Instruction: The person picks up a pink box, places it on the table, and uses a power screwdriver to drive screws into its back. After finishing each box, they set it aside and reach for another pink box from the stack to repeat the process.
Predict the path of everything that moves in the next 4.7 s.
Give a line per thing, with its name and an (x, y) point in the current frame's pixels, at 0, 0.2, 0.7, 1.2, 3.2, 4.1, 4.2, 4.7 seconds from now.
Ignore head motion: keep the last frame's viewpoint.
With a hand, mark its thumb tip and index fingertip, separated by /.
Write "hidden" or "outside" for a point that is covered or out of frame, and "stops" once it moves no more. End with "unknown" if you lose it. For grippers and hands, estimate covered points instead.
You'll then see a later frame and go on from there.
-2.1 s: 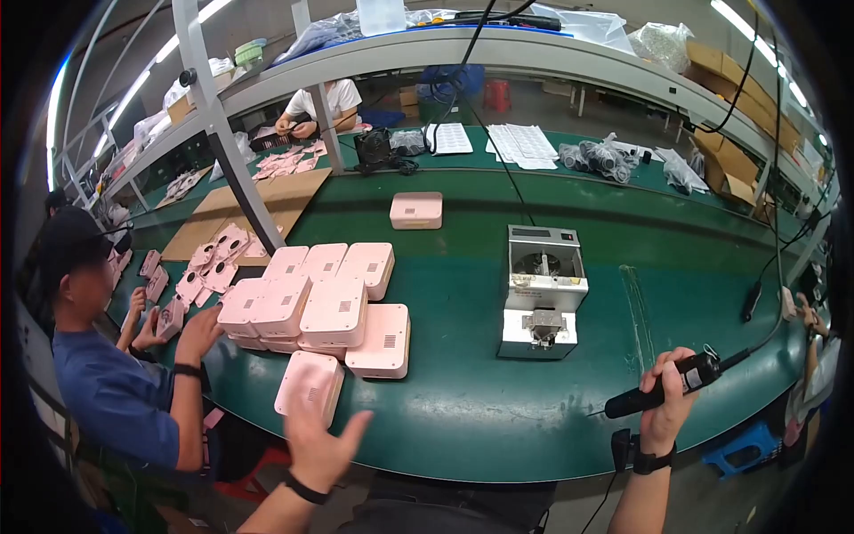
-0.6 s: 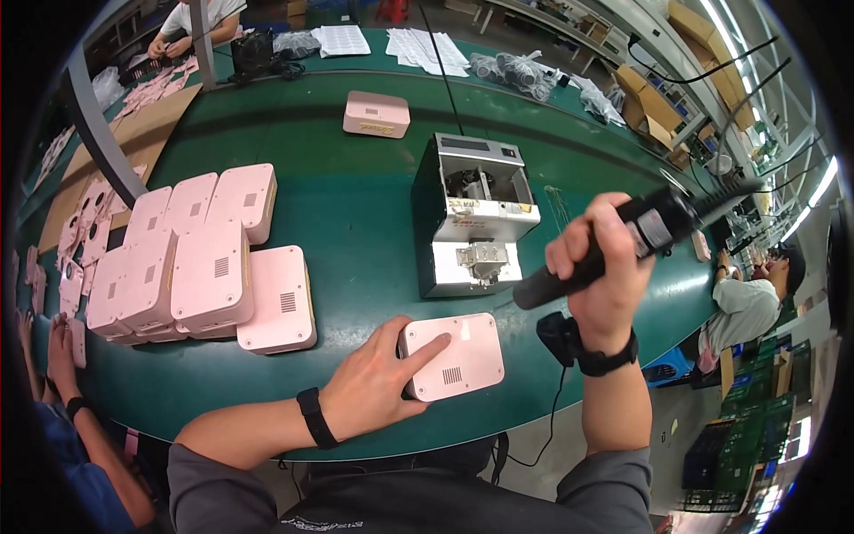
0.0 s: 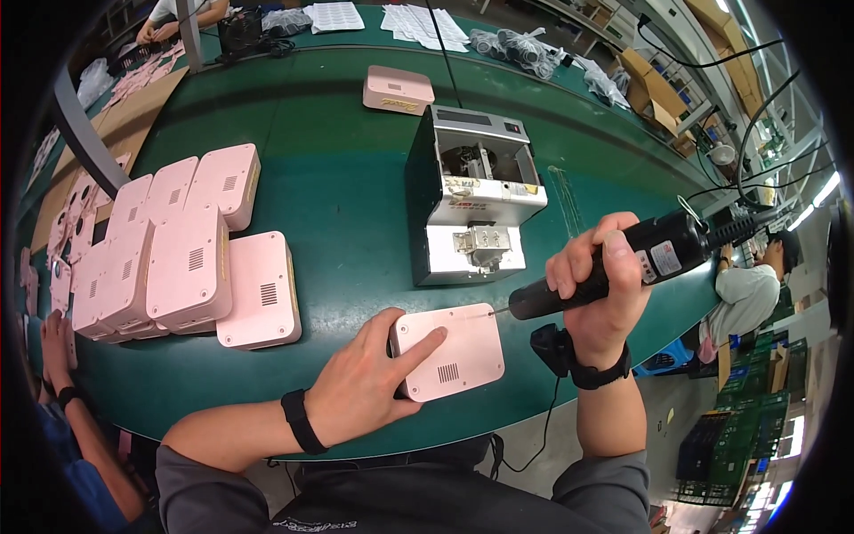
black power screwdriver: (614, 264) (613, 270) (617, 205) (591, 259) (603, 235) (583, 257) (561, 261) (594, 252)
pink plastic box: (448, 351) (448, 351) (450, 355) (449, 354) (477, 338) stops
left hand: (417, 404)/(445, 334) (415, 402)/(445, 332) (418, 402)/(445, 335) (420, 399)/(450, 332) (443, 383)/(472, 319) stops
right hand: (614, 234)/(600, 235) (612, 240)/(596, 241) (618, 158)/(605, 163) (582, 227)/(567, 225) (604, 194)/(588, 192) (565, 240)/(550, 221) (543, 244)/(538, 226) (582, 229)/(573, 214)

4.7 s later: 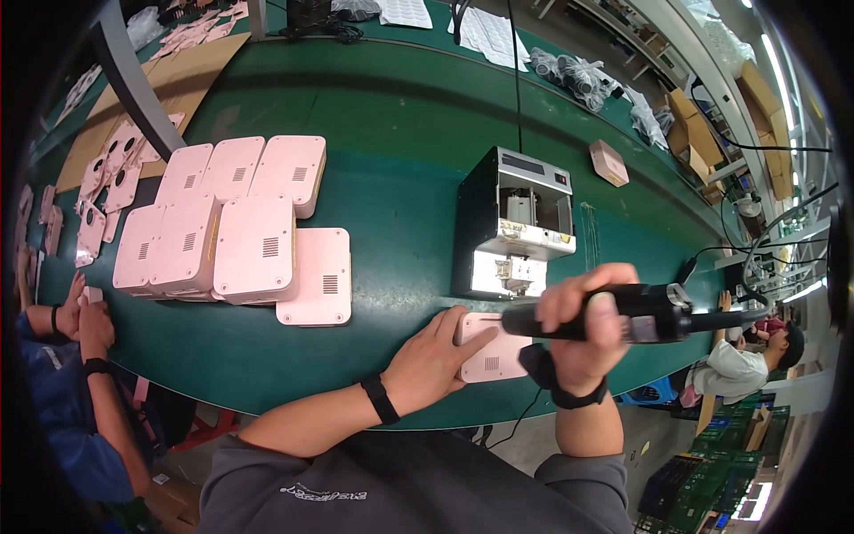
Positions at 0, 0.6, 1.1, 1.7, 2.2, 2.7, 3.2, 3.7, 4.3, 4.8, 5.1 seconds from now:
black power screwdriver: (600, 314) (633, 324) (623, 363) (638, 339) (620, 312) (605, 383) (616, 367) (627, 350) (611, 363) (564, 406) (554, 404)
right hand: (596, 299)/(594, 281) (634, 305)/(626, 293) (631, 350)/(627, 336) (648, 318)/(641, 307) (630, 294)/(620, 282) (608, 383)/(604, 358) unknown

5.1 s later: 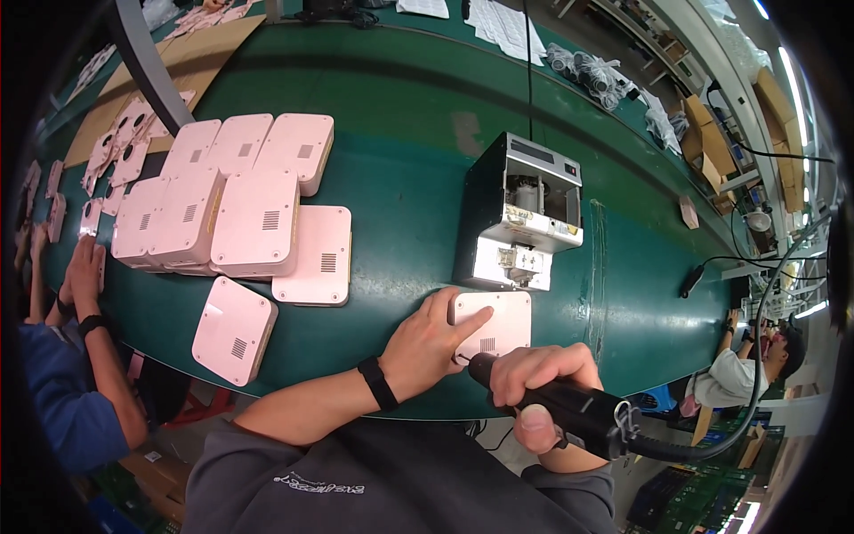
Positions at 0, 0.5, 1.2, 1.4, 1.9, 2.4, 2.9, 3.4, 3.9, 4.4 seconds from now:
black power screwdriver: (552, 400) (646, 401) (618, 459) (613, 476) (608, 494) (623, 431) (603, 353) (632, 342) (633, 269) (625, 329)
pink plastic box: (491, 327) (424, 340) (555, 137) stops
pink plastic box: (233, 330) (233, 330) (233, 330) (233, 330) (233, 330) (233, 330) (241, 331) (466, 355) (475, 340) hidden
left hand: (458, 362)/(489, 309) (375, 343)/(397, 334) (518, 352)/(522, 334) (546, 406)/(549, 403) (547, 392)/(550, 388) (489, 234)/(494, 201) (268, 385)/(229, 345) (432, 384)/(473, 340) (447, 371)/(478, 313) unknown
right hand: (519, 421)/(544, 375) (673, 405)/(661, 381) (625, 463)/(618, 446) (626, 478)/(620, 463) (624, 493)/(620, 480) (640, 426)/(632, 410) (597, 341)/(608, 332) (635, 319)/(636, 313) (628, 241)/(624, 241) (615, 309)/(619, 298)

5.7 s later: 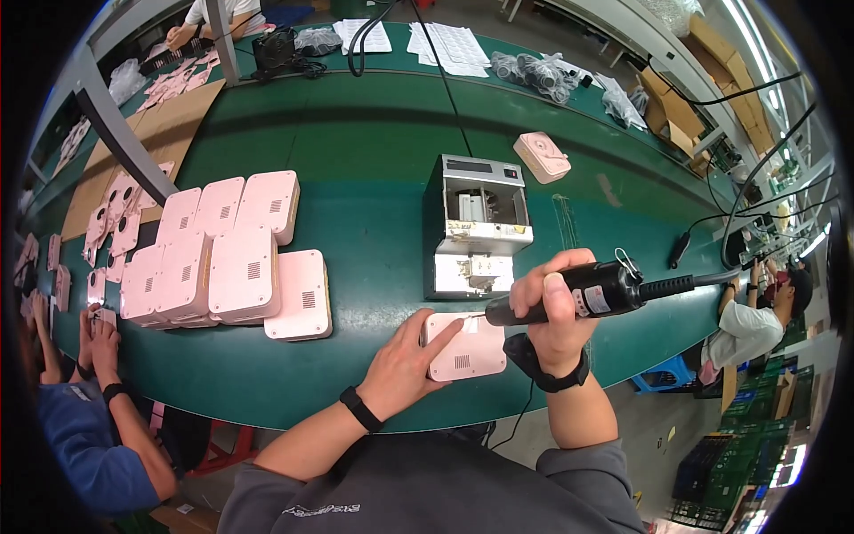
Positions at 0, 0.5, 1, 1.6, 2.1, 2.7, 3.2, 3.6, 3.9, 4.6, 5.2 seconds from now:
black power screwdriver: (566, 296) (551, 292) (565, 264) (521, 308) (571, 285) (582, 343) (578, 351) (587, 310) (577, 292) (555, 386) (542, 375)
right hand: (545, 275)/(548, 268) (534, 277)/(540, 269) (550, 243)/(553, 234) (482, 303)/(498, 282) (553, 264)/(556, 249) (574, 326)/(578, 311) (567, 343)/(571, 329) (574, 292)/(577, 278) (562, 267)/(565, 256) (546, 399)/(553, 358) (521, 380)/(532, 349)

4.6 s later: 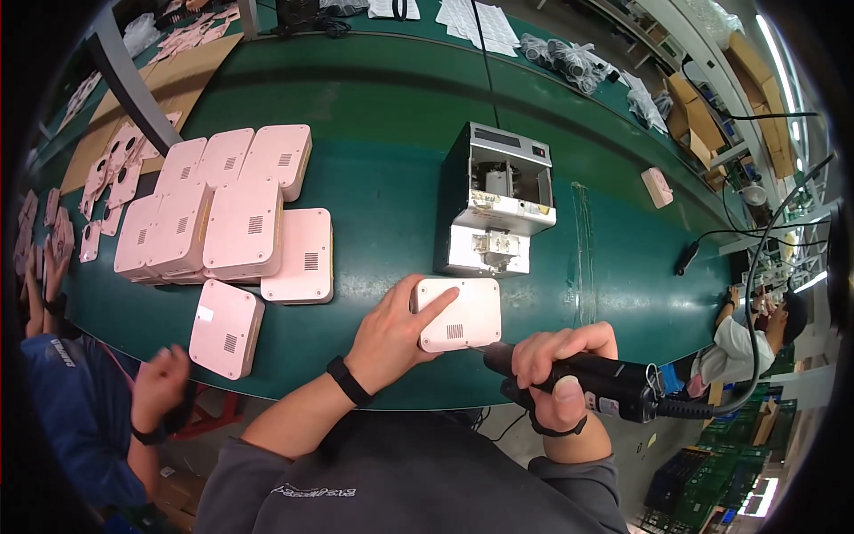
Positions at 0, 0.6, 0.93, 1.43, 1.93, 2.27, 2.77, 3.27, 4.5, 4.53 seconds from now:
black power screwdriver: (574, 376) (559, 363) (603, 296) (569, 358) (517, 372) (551, 364) (653, 271) (594, 283) (642, 371) (642, 371)
pink plastic box: (458, 314) (455, 311) (453, 315) (448, 313) (441, 313) (443, 309) (455, 312) (452, 311) (379, 363) (370, 356)
left hand: (435, 346)/(455, 290) (434, 345)/(455, 289) (434, 345)/(455, 289) (439, 343)/(460, 285) (441, 342)/(461, 286) (440, 339)/(463, 282) (440, 340)/(461, 283) (441, 342)/(459, 286) (399, 376)/(403, 329) (385, 366)/(398, 333)
right hand: (565, 390)/(572, 346) (539, 366)/(549, 335) (603, 278)/(600, 260) (576, 352)/(573, 315) (485, 390)/(512, 333) (558, 389)/(564, 329) (665, 231)/(653, 208) (594, 253)/(586, 244) (682, 371)/(656, 343) (681, 373)/(659, 346)

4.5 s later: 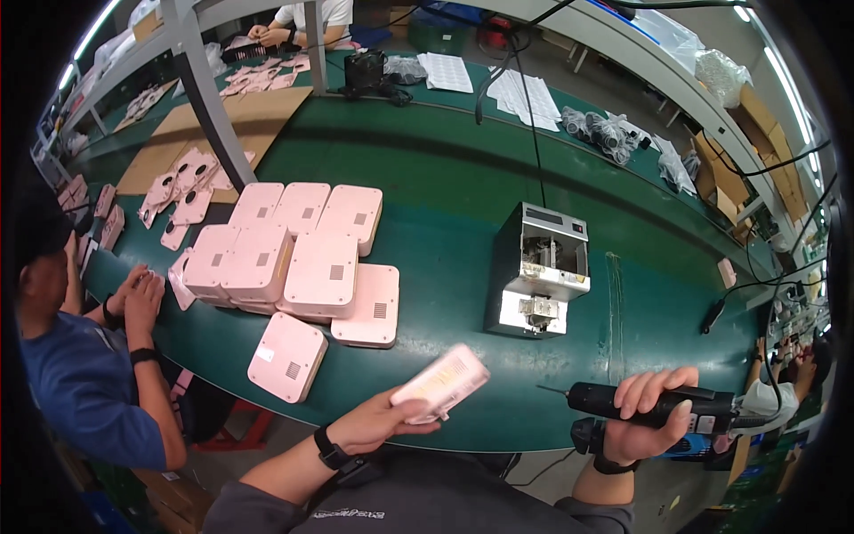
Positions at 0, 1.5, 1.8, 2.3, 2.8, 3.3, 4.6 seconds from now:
black power screwdriver: (654, 405) (614, 366) (637, 360) (619, 308) (623, 311) (615, 335) (606, 326)
pink plastic box: (440, 383) (503, 194) stops
pink plastic box: (287, 356) (491, 391) (505, 383) (496, 366) (497, 367) (498, 367) (510, 370)
left hand: (434, 405)/(446, 380) (462, 420)/(487, 372) (471, 410)/(506, 363) (462, 395)/(495, 351) (461, 395)/(498, 351) (461, 396)/(499, 351) (477, 397)/(513, 354)
right hand: (686, 404)/(668, 384) (616, 349)/(616, 345) (645, 339)/(644, 334) (612, 282)/(611, 280) (619, 288)/(617, 283) (610, 316)/(610, 314) (597, 304)/(598, 302)

